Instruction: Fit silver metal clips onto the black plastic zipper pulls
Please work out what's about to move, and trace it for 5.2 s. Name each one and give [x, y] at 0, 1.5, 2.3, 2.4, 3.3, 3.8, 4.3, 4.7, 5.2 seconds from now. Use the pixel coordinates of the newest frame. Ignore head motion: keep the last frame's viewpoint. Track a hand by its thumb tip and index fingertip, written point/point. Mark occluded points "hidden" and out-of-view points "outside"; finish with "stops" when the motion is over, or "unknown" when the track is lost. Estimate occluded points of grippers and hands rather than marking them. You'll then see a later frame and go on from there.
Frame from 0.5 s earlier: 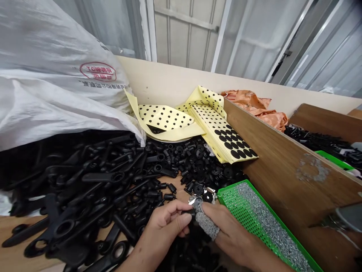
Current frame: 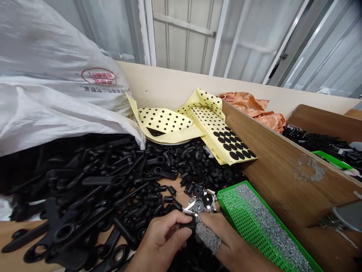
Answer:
small black plastic pull piece: [192, 223] [187, 237] [186, 241] [186, 243] [181, 243] [178, 240] [177, 244] [179, 247] [177, 232]
left hand: [193, 228]/[194, 227] [183, 248]/[193, 242] [184, 249]/[188, 245] [181, 253]/[190, 248] [178, 254]/[186, 247] [174, 245]/[183, 235] [174, 253]/[183, 243] [174, 253]/[185, 246] [171, 237]/[181, 231]
right hand: [203, 235]/[195, 231] [194, 232]/[194, 253] [197, 245]/[197, 256] [195, 237]/[196, 259] [194, 253]/[188, 244] [190, 249]/[188, 260] [195, 245]/[196, 259] [192, 249]/[195, 261] [191, 235]/[190, 247]

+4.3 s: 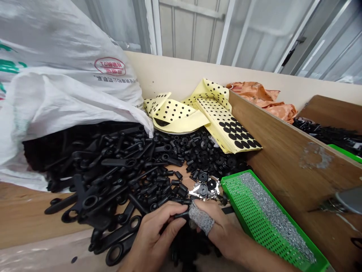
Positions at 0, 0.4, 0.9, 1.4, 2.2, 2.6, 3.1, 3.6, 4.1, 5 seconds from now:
small black plastic pull piece: [184, 215] [185, 216] [183, 206] hidden hidden hidden hidden hidden hidden hidden
small black plastic pull piece: hidden hidden hidden hidden hidden hidden [188, 164] [183, 165] [190, 183] [189, 196]
left hand: [181, 221]/[189, 214] [181, 220]/[191, 215] [178, 209]/[187, 205] [170, 180]/[176, 179] [184, 176]/[187, 172] [187, 165]/[189, 170] [189, 168]/[188, 167] [186, 162]/[184, 161] [192, 179]/[192, 179] [186, 198]/[191, 196]
right hand: [199, 217]/[199, 227] [196, 219]/[199, 229] [196, 209]/[195, 219] [186, 174]/[184, 173] [191, 170]/[188, 171] [202, 168]/[201, 170] [212, 170]/[209, 167] [204, 173]/[203, 179] [208, 188]/[203, 192] [199, 198]/[200, 207]

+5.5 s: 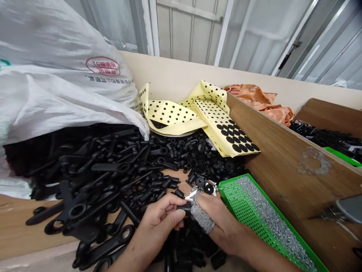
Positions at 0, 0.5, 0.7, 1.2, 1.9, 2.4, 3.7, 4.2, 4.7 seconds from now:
small black plastic pull piece: [186, 208] [181, 211] [182, 216] hidden hidden hidden hidden hidden hidden
small black plastic pull piece: hidden hidden hidden hidden hidden hidden [186, 185] [185, 195] [187, 200]
left hand: [184, 210]/[187, 207] [181, 212]/[183, 213] [180, 222]/[184, 222] [160, 185]/[162, 183] [156, 179]/[160, 180] [191, 169]/[191, 164] [188, 192]/[188, 189] [183, 199]/[190, 197] [187, 207]/[191, 197]
right hand: [197, 213]/[194, 222] [200, 221]/[190, 224] [202, 225]/[191, 229] [200, 187]/[195, 185] [188, 186]/[185, 183] [199, 168]/[195, 169] [203, 187]/[196, 192] [210, 198]/[194, 199] [212, 210]/[200, 205]

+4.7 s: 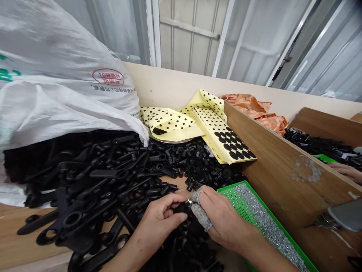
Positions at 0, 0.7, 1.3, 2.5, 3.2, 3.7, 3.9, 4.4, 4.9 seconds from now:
small black plastic pull piece: [184, 207] [184, 219] [185, 225] [178, 207] hidden hidden hidden hidden hidden
left hand: [185, 214]/[189, 205] [184, 226]/[189, 220] [182, 228]/[188, 226] [174, 208]/[181, 209] [171, 198]/[174, 201] [195, 186]/[194, 182] [185, 190]/[190, 192] [173, 183]/[173, 183] [172, 180]/[174, 178]
right hand: [209, 217]/[198, 213] [211, 228]/[198, 225] [200, 237]/[198, 240] [190, 215]/[185, 219] [214, 188]/[207, 187] [208, 181]/[203, 181] [202, 184]/[199, 182] [188, 187]/[185, 182] [195, 183]/[189, 183]

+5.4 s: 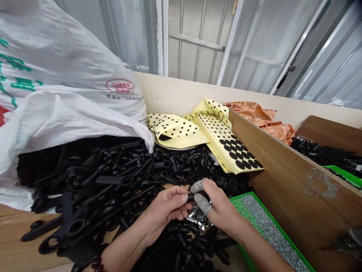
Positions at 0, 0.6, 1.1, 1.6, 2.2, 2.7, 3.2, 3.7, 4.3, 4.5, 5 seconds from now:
small black plastic pull piece: [190, 198] [194, 210] [191, 220] [191, 222] [191, 230] [192, 236] [190, 237] [186, 231] [188, 237] [188, 239] [188, 243]
left hand: [191, 195]/[190, 198] [196, 207]/[195, 207] [191, 224]/[195, 220] [192, 220]/[193, 220] [189, 235]/[195, 230] [193, 231]/[192, 234] [186, 242]/[191, 234] [188, 237]/[192, 229] [188, 242]/[193, 234] [192, 243]/[194, 237] [191, 246]/[191, 240]
right hand: [203, 198]/[198, 199] [209, 220]/[204, 223] [202, 222]/[202, 238] [202, 233]/[198, 237] [201, 235]/[203, 246] [203, 247]/[200, 250] [203, 238]/[206, 250] [201, 240]/[201, 249] [202, 242]/[204, 254] [201, 247]/[202, 255] [202, 248]/[204, 261]

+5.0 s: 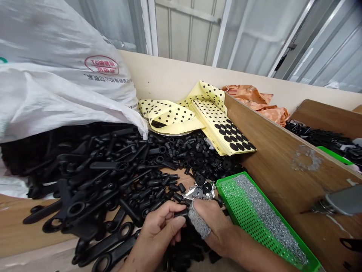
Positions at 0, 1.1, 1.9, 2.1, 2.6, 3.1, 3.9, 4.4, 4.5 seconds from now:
small black plastic pull piece: [183, 215] [181, 192] hidden hidden hidden hidden hidden hidden hidden
small black plastic pull piece: hidden hidden hidden hidden hidden [185, 167] [192, 189] [192, 207] [194, 209]
left hand: [185, 217]/[186, 213] [180, 196]/[185, 193] [180, 175]/[183, 179] [191, 180]/[191, 175] [187, 173]/[188, 176] [179, 169]/[184, 169] [193, 183]/[190, 186] [192, 212]/[194, 211] [189, 215]/[195, 213]
right hand: [196, 218]/[197, 228] [199, 195]/[195, 200] [196, 180]/[193, 176] [201, 180]/[197, 178] [201, 177]/[197, 177] [214, 176]/[205, 172] [208, 195]/[202, 199] [205, 213]/[200, 214] [205, 214]/[200, 210]

